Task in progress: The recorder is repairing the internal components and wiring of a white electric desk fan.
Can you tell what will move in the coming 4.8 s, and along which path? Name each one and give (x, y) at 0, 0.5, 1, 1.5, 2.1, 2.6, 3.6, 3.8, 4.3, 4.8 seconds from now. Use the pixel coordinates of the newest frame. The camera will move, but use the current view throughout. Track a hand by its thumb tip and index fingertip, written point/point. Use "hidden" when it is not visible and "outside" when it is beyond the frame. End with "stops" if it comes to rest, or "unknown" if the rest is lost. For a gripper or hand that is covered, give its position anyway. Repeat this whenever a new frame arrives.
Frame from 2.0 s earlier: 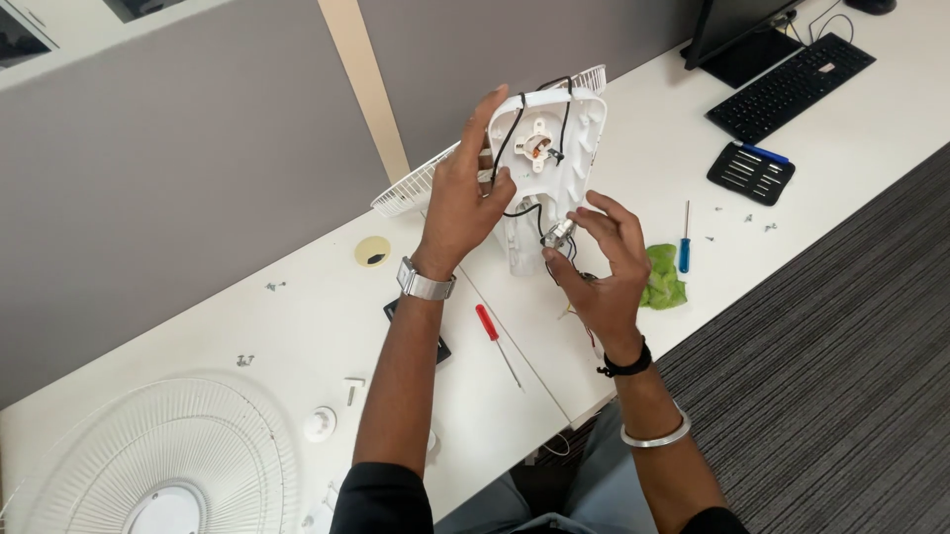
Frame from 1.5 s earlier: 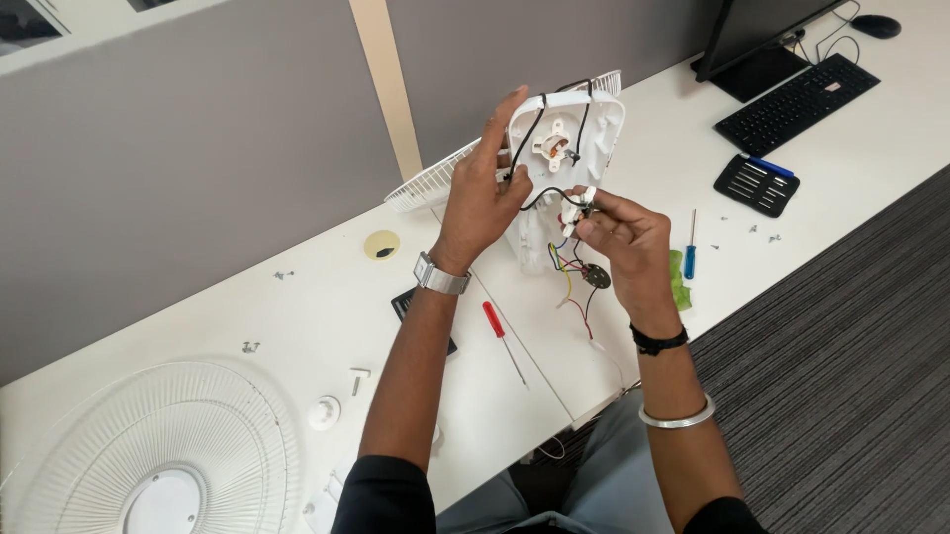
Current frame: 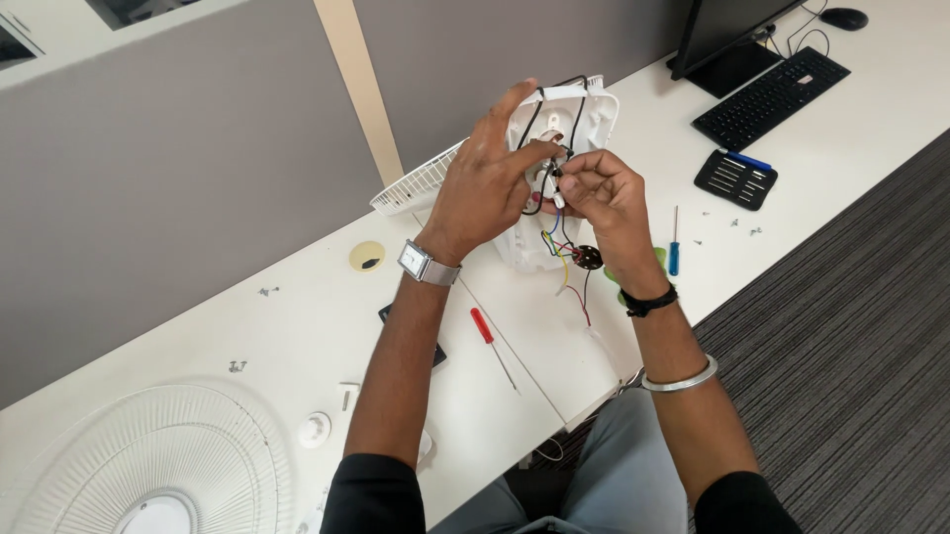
white desk fan body: (552, 163) (553, 162) (541, 167) (545, 169) (548, 163) (547, 180) (541, 181) (538, 182) (552, 175) (559, 171)
rotary switch with white mount: (554, 179) (538, 180) (527, 173) (532, 173) (529, 176) (531, 192) (537, 213) (536, 217) (546, 228) (549, 225)
white power cord: (610, 363) (610, 363) (626, 335) (740, 340) outside (562, 88) (590, 187) (582, 187) (587, 209) (595, 213)
left hand: (517, 175)/(550, 154) (516, 178)/(538, 167) (508, 176)/(522, 167) (508, 177)/(525, 164) (505, 183)/(522, 160) (499, 200)/(519, 178) (520, 204)/(518, 199) (523, 200)/(521, 193) (523, 220)/(538, 200) (531, 255)/(538, 208)
right hand: (564, 177)/(562, 171) (549, 181)/(552, 176) (605, 321)/(615, 309) (770, 357)/(746, 352) (685, 43)/(656, 69) (564, 124)/(561, 116) (566, 213)/(566, 201) (565, 224)/(561, 205) (569, 240)/(571, 227) (578, 233)/(577, 225)

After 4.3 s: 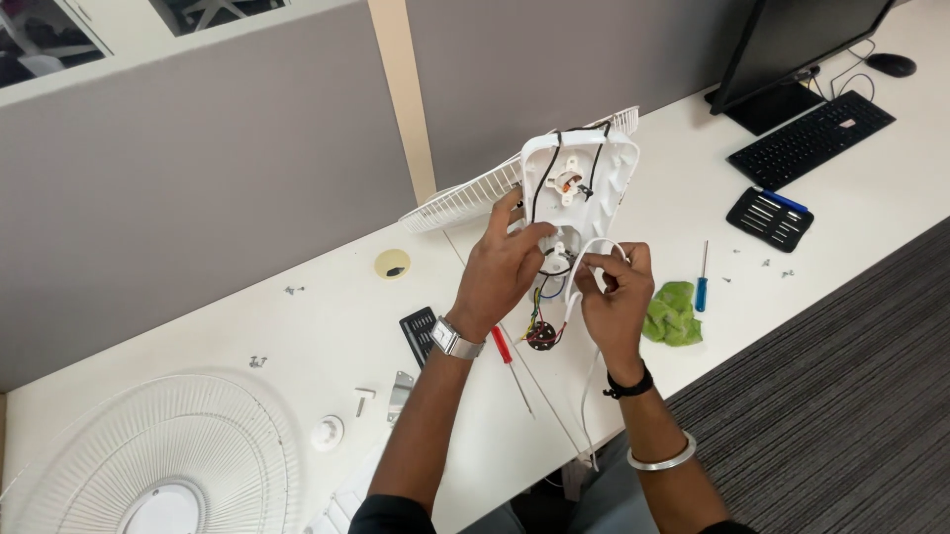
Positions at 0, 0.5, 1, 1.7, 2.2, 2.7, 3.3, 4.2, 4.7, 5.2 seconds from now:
white power cord: (597, 243) (606, 248) (619, 259) (623, 263) (625, 260) (624, 261) (628, 272) (589, 252) (603, 239) (602, 231)
left hand: (535, 246)/(551, 228) (541, 280)/(551, 236) (550, 282)/(544, 248) (538, 270)/(532, 244) (544, 266)/(540, 237) (569, 271)/(548, 234) (554, 262)/(551, 226) (533, 263)/(545, 253) (534, 272)/(552, 229) (560, 274)/(552, 234)
right hand: (579, 269)/(581, 256) (588, 263)/(587, 255) (582, 256)/(582, 254) (580, 259)/(588, 248) (583, 254)/(587, 245) (583, 255)/(588, 247) (572, 263)/(580, 254) (559, 284)/(563, 254) (583, 260)/(589, 253) (589, 251)/(585, 244)

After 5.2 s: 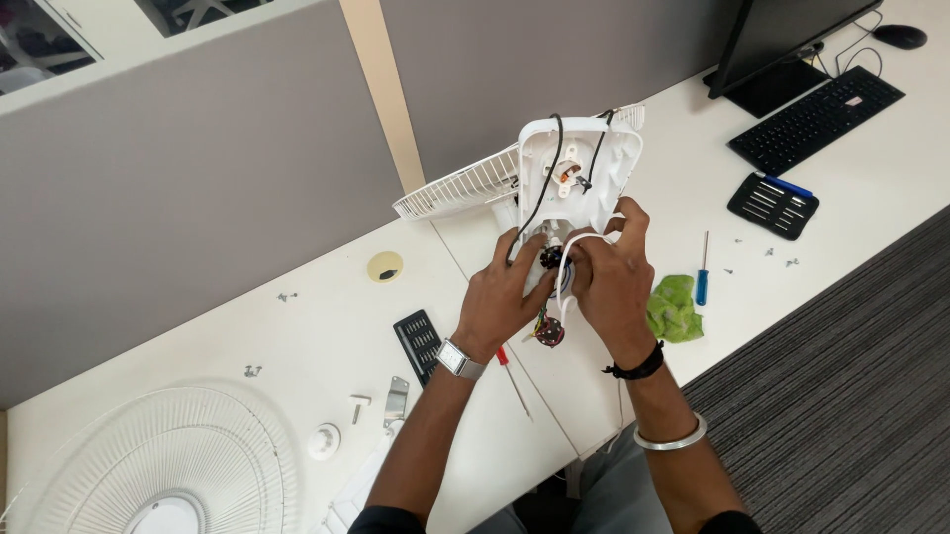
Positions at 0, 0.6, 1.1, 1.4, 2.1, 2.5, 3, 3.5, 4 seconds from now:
rotary switch with white mount: (551, 257) (555, 261) (558, 263) (557, 263) (560, 260) (560, 261) (559, 256) (556, 243) (557, 236)
round dark switch disc: (549, 332) (549, 332) (549, 332) (549, 332) (549, 332) (549, 332) (560, 329) (626, 288) (571, 205)
white power cord: (582, 236) (595, 246) (599, 246) (605, 255) (692, 382) (590, 415) stops
left hand: (551, 275)/(541, 234) (553, 281)/(547, 224) (549, 272)/(544, 242) (543, 269)/(539, 245) (543, 262)/(539, 245) (542, 260)/(540, 243) (541, 260)/(542, 233) (535, 263)/(543, 215) (532, 267)/(528, 212)
right hand: (580, 250)/(575, 243) (586, 260)/(576, 251) (592, 255)/(584, 249) (577, 251)/(580, 243) (711, 350)/(700, 342) (574, 347)/(570, 328) (561, 331)/(555, 313) (631, 280)/(636, 269) (591, 197)/(598, 182)

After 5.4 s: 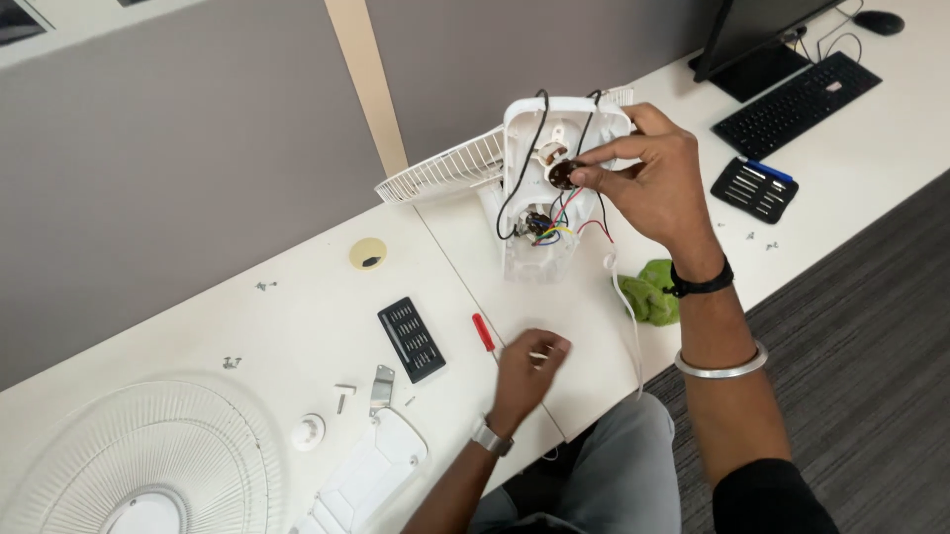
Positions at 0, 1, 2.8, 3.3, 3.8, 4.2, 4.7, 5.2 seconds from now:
round dark switch disc: (566, 175) (584, 183) hidden hidden hidden (585, 172) (581, 177) (541, 127)
white power cord: (635, 341) (586, 404) (540, 453) (237, 507) (375, 350) (427, 411) (119, 382) (253, 235)
left hand: (568, 344)/(558, 340) (548, 443)/(532, 433) (542, 480)/(544, 486) outside/(211, 497) (297, 342)/(293, 269) (518, 519)/(519, 499) (139, 413)/(152, 410) (165, 249)/(147, 239)

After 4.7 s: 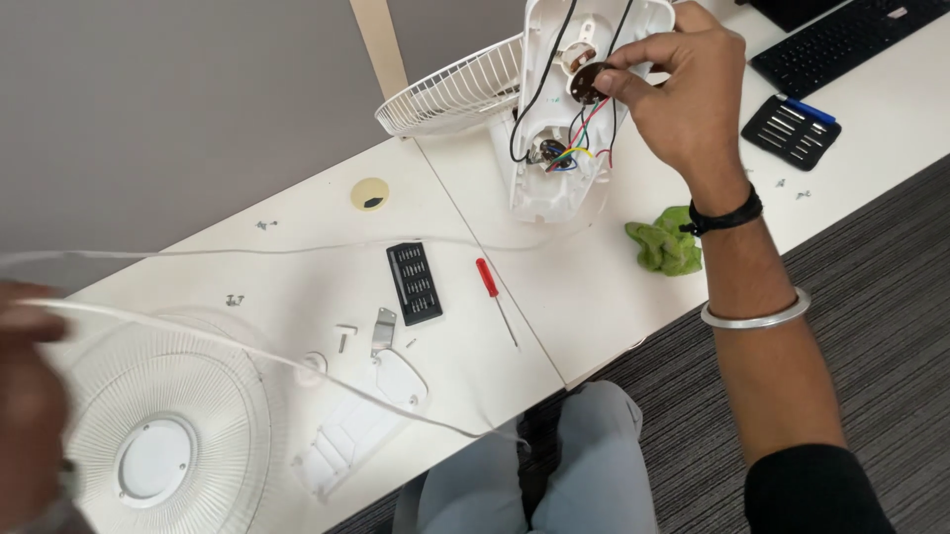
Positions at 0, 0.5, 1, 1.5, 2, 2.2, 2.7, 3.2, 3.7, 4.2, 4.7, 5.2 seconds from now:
white desk fan body: (568, 107) (551, 110) (561, 102) (547, 106) (565, 93) (567, 98) stops
rotary switch with white mount: (551, 151) (551, 151) (551, 151) (551, 151) (551, 151) (551, 151) (551, 151) (551, 159) (556, 172) (561, 162) stops
round dark switch disc: (591, 83) (567, 105) (577, 93) (549, 97) (562, 70) (565, 73) (567, 71) stops
white power cord: (89, 309) (239, 164) (163, 267) stops
left hand: (117, 341)/(128, 339) (147, 176)/(127, 165) (541, 115)/(508, 15) (536, 40)/outside (549, 60)/(556, 38) (562, 68)/(554, 57) (557, 62)/(546, 60) (562, 60)/(546, 59) (566, 60)/(547, 56) (557, 57)/(543, 55) (556, 53)/(543, 51) (563, 59)/(547, 59)
right hand: (606, 82)/(615, 61) (575, 106)/(586, 77) (584, 94)/(594, 70) (562, 97)/(569, 74) (575, 62)/(581, 45) (580, 59)/(586, 45) (595, 65)/(600, 50) (563, 181)/(567, 167) (574, 172)/(574, 165) (577, 154)/(578, 144) (594, 70)/(605, 58) (602, 73)/(603, 75)

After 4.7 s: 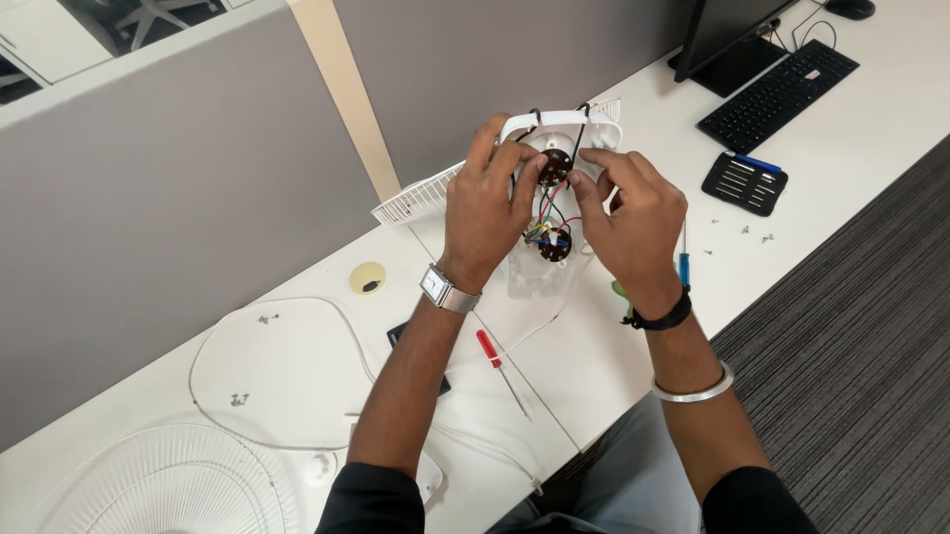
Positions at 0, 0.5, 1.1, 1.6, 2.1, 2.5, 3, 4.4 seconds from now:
left hand: (541, 158)/(530, 156) (548, 162)/(534, 162) (558, 162)/(540, 161) (558, 165)/(545, 162) (543, 166)/(534, 161) (544, 169)/(533, 160) (543, 169)/(535, 162) (547, 181)/(531, 163)
right hand: (576, 171)/(584, 161) (581, 169)/(582, 170) (584, 162)/(583, 169) (594, 154)/(594, 164) (582, 157)/(579, 162) (582, 163)/(577, 171) (583, 155)/(585, 162) (583, 164)/(584, 169)

